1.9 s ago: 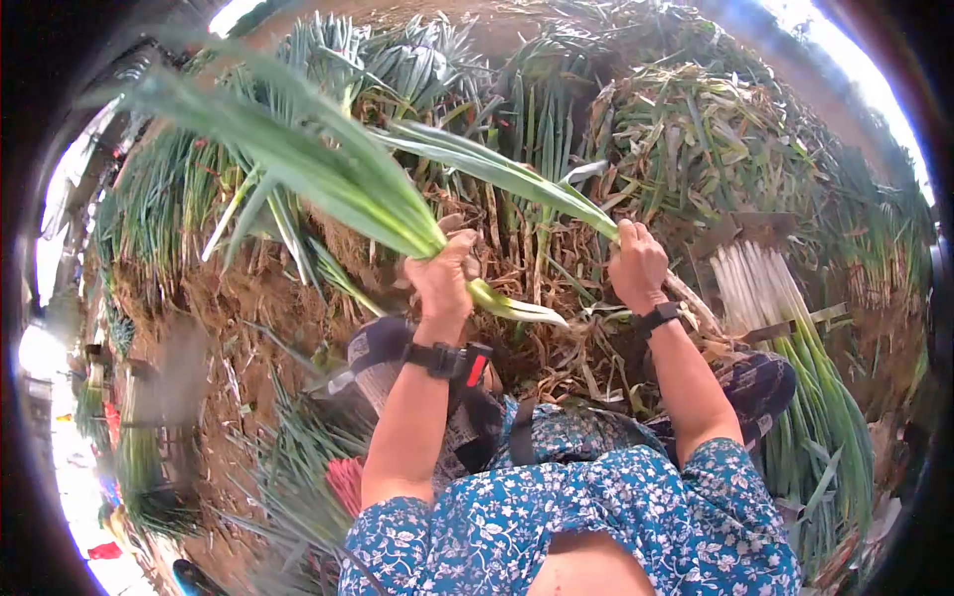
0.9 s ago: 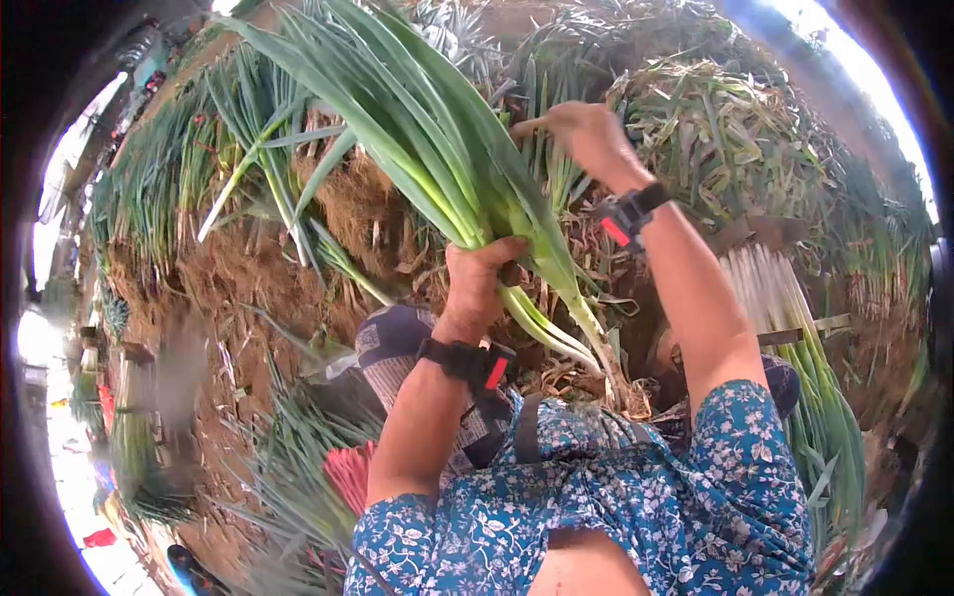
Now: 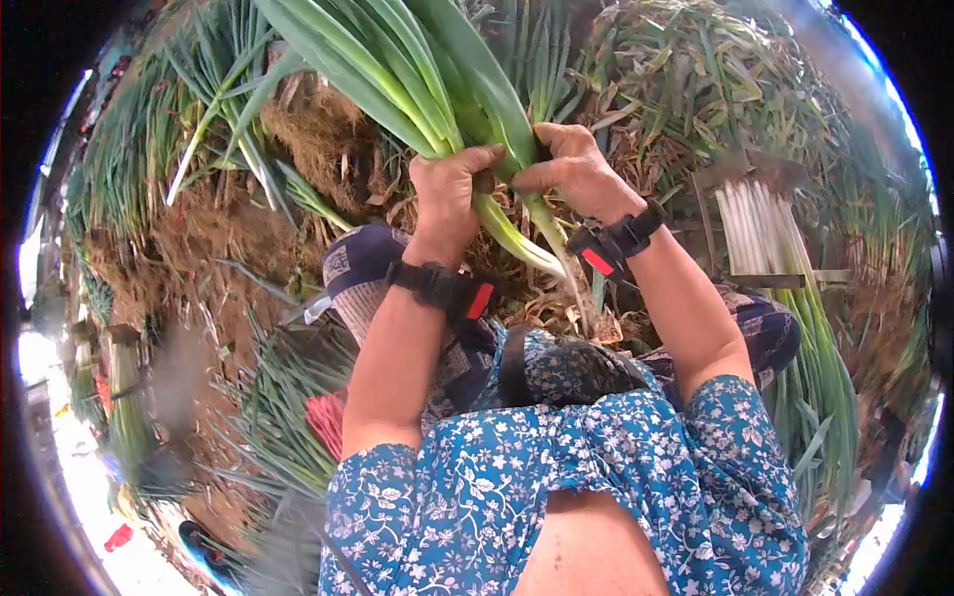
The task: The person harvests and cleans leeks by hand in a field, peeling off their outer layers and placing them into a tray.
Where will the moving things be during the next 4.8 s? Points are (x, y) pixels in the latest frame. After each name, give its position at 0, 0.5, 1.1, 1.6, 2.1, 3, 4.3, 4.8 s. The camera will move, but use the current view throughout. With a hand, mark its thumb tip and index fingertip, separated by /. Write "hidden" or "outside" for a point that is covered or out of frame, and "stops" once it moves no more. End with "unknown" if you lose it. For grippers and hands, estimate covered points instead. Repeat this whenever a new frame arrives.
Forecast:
bunch of leeks: (444, 146) (367, 164) (379, 156) (385, 152) (389, 151) (329, 177) (269, 231) (271, 270)
thick leek: (514, 164) (426, 143) (448, 154) (459, 158) (460, 158) (346, 162) (298, 216) (291, 257)
left hand: (497, 150)/(484, 132) (422, 140)/(398, 125) (432, 148)/(422, 128) (439, 147)/(429, 124) (437, 150)/(433, 122) (310, 146)/(322, 143) (274, 200)/(281, 199) (249, 258)/(261, 250)
right hand: (523, 181)/(519, 161) (648, 252)/(651, 228) (524, 221)/(526, 219) (533, 214)/(529, 213) (528, 224)/(527, 231) (547, 273)/(534, 257) (563, 256)/(566, 266) (554, 260)/(553, 215)

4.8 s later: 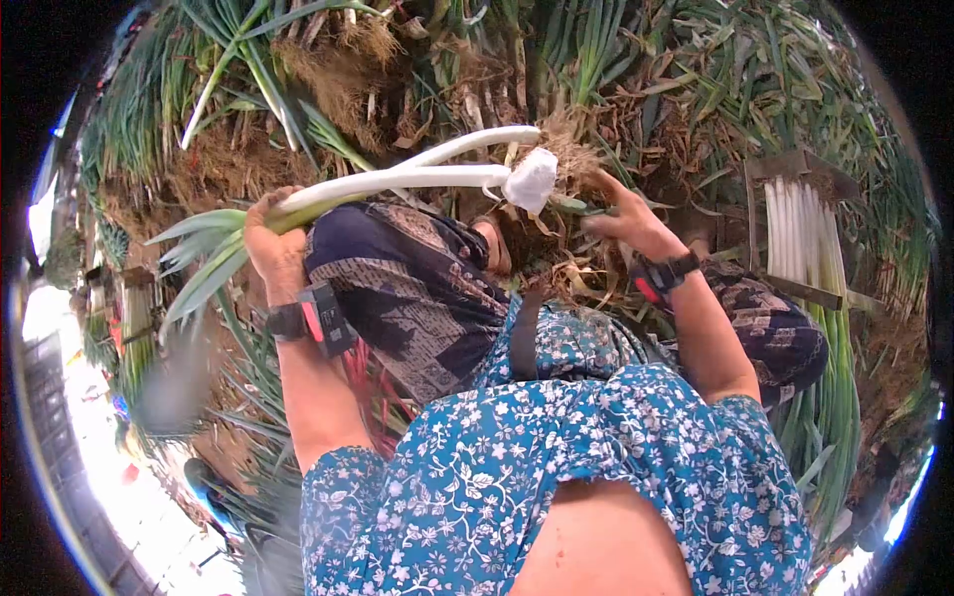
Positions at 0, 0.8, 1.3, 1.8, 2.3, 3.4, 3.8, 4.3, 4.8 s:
bunch of leeks: (283, 213) (320, 143) (562, 62) (925, 365) hidden (863, 327) (873, 326) (836, 293) (836, 293)
thick leek: (306, 200) (329, 129) (596, 55) hidden hidden (849, 328) (857, 328) (842, 324) hidden
left hand: (261, 200)/(274, 193) (281, 129)/(298, 120) (555, 38)/(577, 43) unknown
right hand: (586, 224)/(591, 176) (591, 214)/(579, 193) (634, 76)/(613, 13) unknown

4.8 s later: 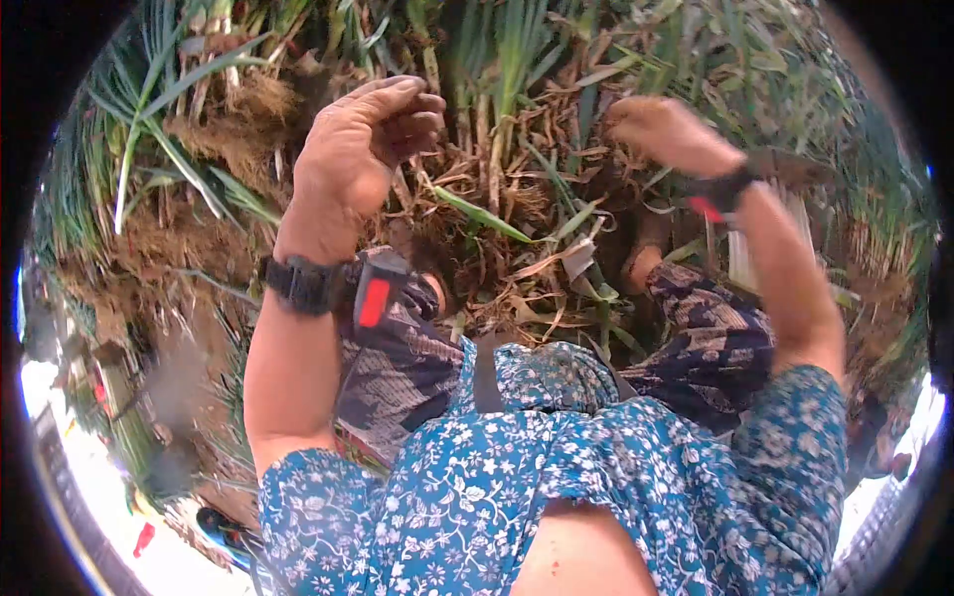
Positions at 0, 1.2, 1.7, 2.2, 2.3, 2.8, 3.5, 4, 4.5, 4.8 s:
slender leek: (507, 104) (493, 142) (415, 177) (299, 182) (284, 197) (249, 290) (212, 349) (224, 293) (221, 289) (230, 235)
left hand: (394, 87)/(408, 83) (466, 85)/(465, 84) (413, 133)/(414, 118) (273, 149)/(282, 145) (256, 169)/(262, 162) (192, 238)/(230, 264) (178, 309)/(195, 332) (184, 259)/(189, 288) (176, 250)/(185, 288) (196, 196)/(207, 207)
right hand: (626, 136)/(623, 117) (522, 225)/(510, 234) (445, 204)/(448, 162) (576, 291)/(575, 270) (608, 264)/(608, 247) (411, 300)/(422, 278) (472, 233)/(482, 235) (605, 246)/(621, 234) (482, 215)/(472, 223) (561, 206)/(566, 200)

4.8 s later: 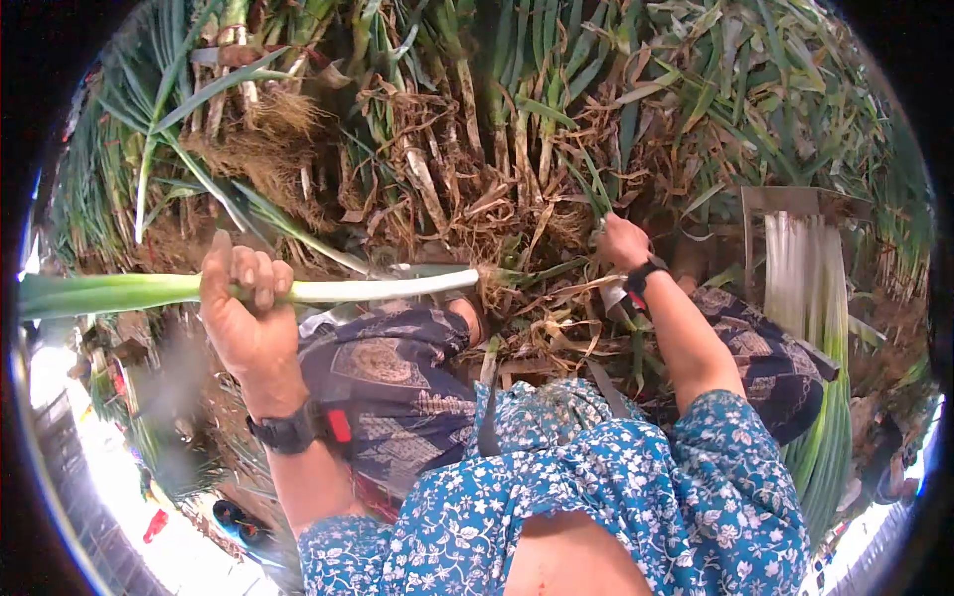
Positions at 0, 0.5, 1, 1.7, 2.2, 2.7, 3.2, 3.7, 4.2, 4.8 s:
slender leek: (253, 289) (312, 203) (358, 217) (294, 252) (208, 320) (247, 343) (289, 302) (248, 329) (300, 312) (314, 295)
leek with broad leaves: (547, 142) (530, 109) (515, 142) (331, 271) (249, 299) (339, 362) (351, 349) (285, 306) (355, 312) (354, 332)
left hand: (215, 245)/(227, 256) (341, 169)/(349, 167) (412, 189)/(409, 177) (328, 226)/(321, 217) (217, 292)/(211, 273) (272, 328)/(278, 289) (322, 288)/(324, 267) (237, 310)/(236, 263) (324, 284)/(326, 259) (350, 272)/(338, 253)
right hand: (601, 233)/(605, 226) (530, 160)/(539, 156) (536, 260)/(532, 245) (467, 302)/(439, 266) (645, 317)/(644, 312) (348, 339)/(346, 288) (412, 356)/(414, 318) (642, 310)/(648, 274) (487, 314)/(477, 286) (451, 360)/(446, 297)

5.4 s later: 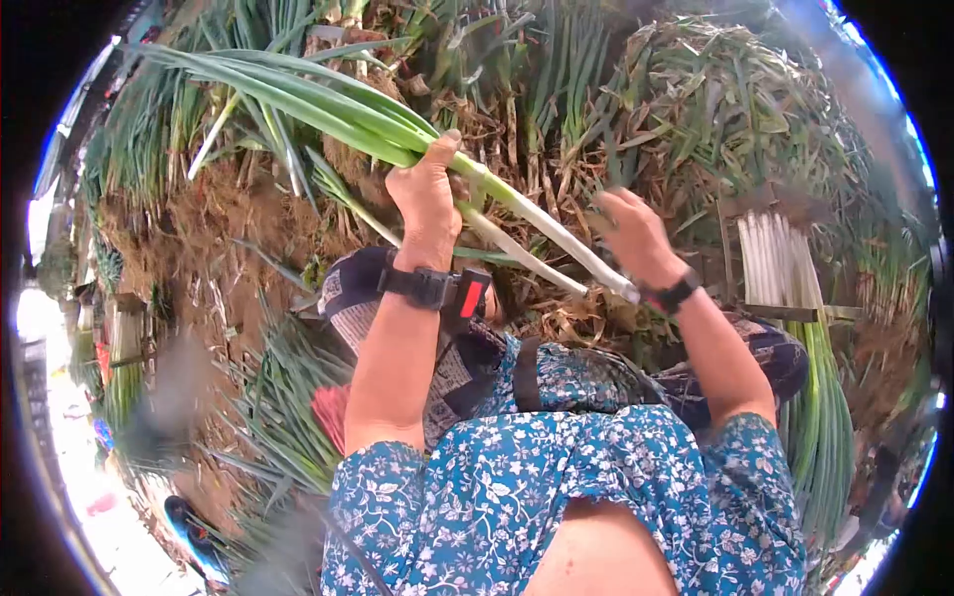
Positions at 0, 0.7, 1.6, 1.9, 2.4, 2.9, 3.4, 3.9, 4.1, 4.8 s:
slender leek: (417, 164) (435, 182) (417, 185) (322, 204) (322, 200) (353, 205) (416, 128) (460, 129) (476, 130) (402, 150)
leek with broad leaves: (462, 164) (475, 167) (460, 174) (337, 174) (342, 173) (369, 201) (426, 122) (466, 123) (484, 123) (421, 151)
leek with bent leaf: hidden hidden hidden (575, 153) (575, 153) (575, 153) (577, 140) (637, 132) (615, 125) (508, 179)
left hand: (456, 134)/(439, 138) (474, 150)/(462, 142) (444, 165)/(458, 150) (309, 161)/(320, 152) (305, 162)/(317, 162) (336, 153)/(333, 178) (431, 108)/(421, 110) (483, 117)/(474, 115) (514, 121)/(504, 110) (455, 138)/(446, 126)
right hand: (601, 222)/(602, 210) (560, 195)/(561, 194) (552, 220)/(557, 218) (634, 265)/(641, 260) (566, 266)/(558, 254) (591, 282)/(593, 278) (570, 185)/(585, 185) (626, 166)/(623, 173) (594, 174)/(587, 181) (523, 185)/(519, 180)

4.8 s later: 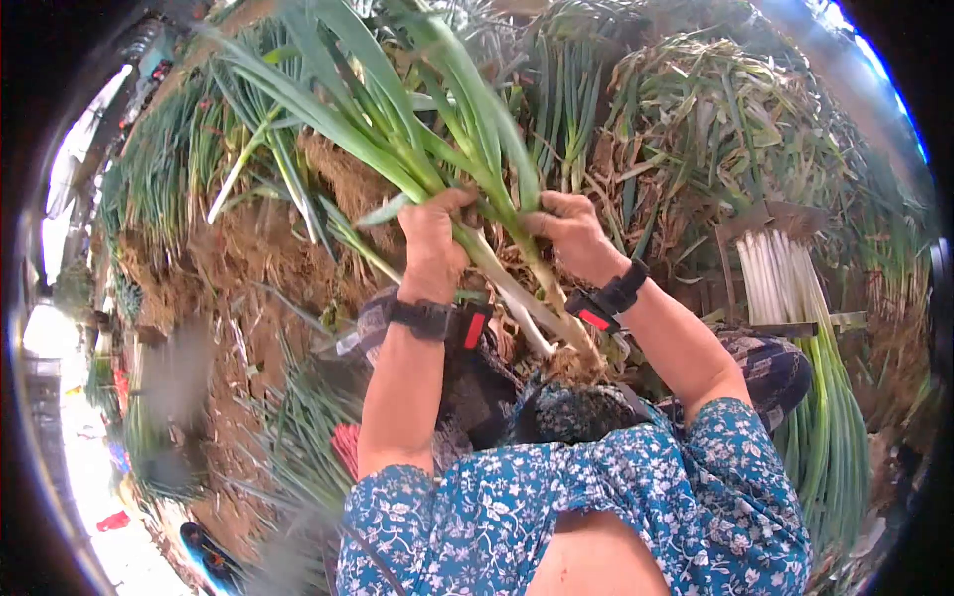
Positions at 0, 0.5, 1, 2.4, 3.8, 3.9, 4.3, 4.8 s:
slender leek: (425, 201) (388, 212) (411, 206) (429, 223) (374, 270) (363, 279) (341, 272) (335, 274)
leek with broad leaves: (441, 201) (404, 206) (424, 196) (443, 213) (391, 257) (381, 266) (354, 263) (349, 264)
leek with bent leaf: (514, 226) (458, 206) (585, 181) (468, 206) (423, 243) (401, 243) (362, 234) (360, 236)
left hand: (469, 190)/(460, 179) (434, 198)/(421, 180) (454, 188)/(432, 167) (457, 187)/(446, 177) (395, 228)/(398, 217) (367, 231)/(367, 224) (330, 234)/(323, 232) (342, 233)/(332, 234)
right hand: (527, 226)/(525, 222) (605, 292)/(609, 282) (586, 212)/(592, 195) (657, 296)/(659, 277) (628, 270)/(630, 267) (652, 278)/(654, 274) (639, 267)/(639, 239) (606, 292)/(579, 282)

